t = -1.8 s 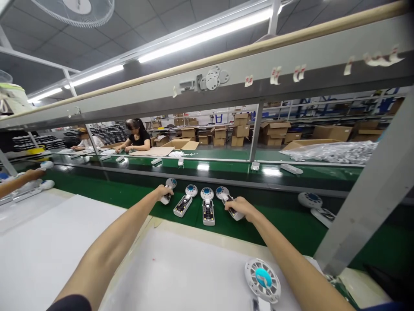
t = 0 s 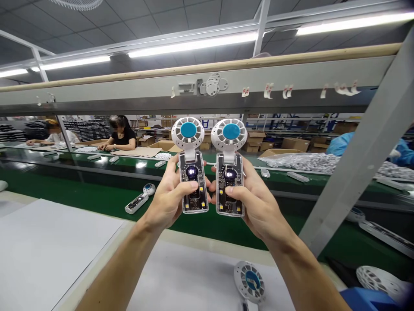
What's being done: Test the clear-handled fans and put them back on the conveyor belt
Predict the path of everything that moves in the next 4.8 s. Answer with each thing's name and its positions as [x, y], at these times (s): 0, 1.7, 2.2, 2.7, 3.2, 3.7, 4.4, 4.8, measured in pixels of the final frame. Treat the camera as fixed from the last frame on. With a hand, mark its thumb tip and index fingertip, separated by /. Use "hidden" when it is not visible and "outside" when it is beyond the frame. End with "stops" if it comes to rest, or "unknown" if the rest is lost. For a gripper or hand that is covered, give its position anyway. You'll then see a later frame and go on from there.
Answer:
white clear-handled fan: [191, 167] [130, 172] [99, 186] [146, 195] [164, 194] [88, 192] stops
white clear-handled fan: [230, 168] [250, 184] [230, 198] [224, 203] [220, 206] [134, 196] stops
white clear-handled fan: [298, 214] [298, 214] [298, 214] [298, 214] [298, 214] [187, 196] [181, 161] [186, 157]
white clear-handled fan: [375, 232] [375, 232] [375, 232] [375, 232] [375, 232] [274, 215] [236, 180] [227, 171]
left hand: [203, 183]/[192, 158] [153, 158]/[147, 164] [110, 158]/[103, 168] [177, 183]/[173, 183] [173, 192]/[169, 188] [185, 196]/[182, 195] [188, 172]/[185, 161] [195, 176]/[186, 152]
right hand: [224, 186]/[223, 153] [240, 167]/[241, 168] unknown

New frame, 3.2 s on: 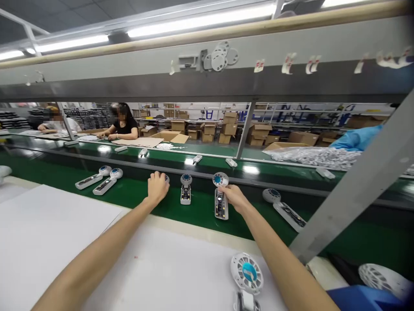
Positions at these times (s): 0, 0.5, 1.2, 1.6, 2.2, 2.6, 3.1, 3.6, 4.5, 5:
white clear-handled fan: [162, 183] [77, 178] stops
white clear-handled fan: [221, 197] [132, 184] stops
white clear-handled fan: [186, 189] [186, 186] [166, 146] [176, 144] [178, 142] [182, 145] [187, 150] [181, 148] [186, 187] [187, 202]
white clear-handled fan: [285, 210] [275, 208] [241, 169] [235, 157] [231, 157] [232, 158] [239, 156] [241, 156] [234, 194] [233, 201]
left hand: [173, 182]/[169, 178] [185, 186]/[183, 185] [187, 161]/[185, 148] [195, 165]/[186, 139] [194, 168]/[186, 136] [199, 172]/[190, 138] [204, 174]/[198, 144] [200, 171]/[191, 141] unknown
right hand: [217, 185]/[218, 189] [249, 196]/[259, 192] [239, 172]/[235, 172] [230, 174]/[235, 154] [224, 178]/[231, 148] [224, 181]/[229, 147] [229, 177]/[231, 148] [232, 174]/[234, 148] unknown

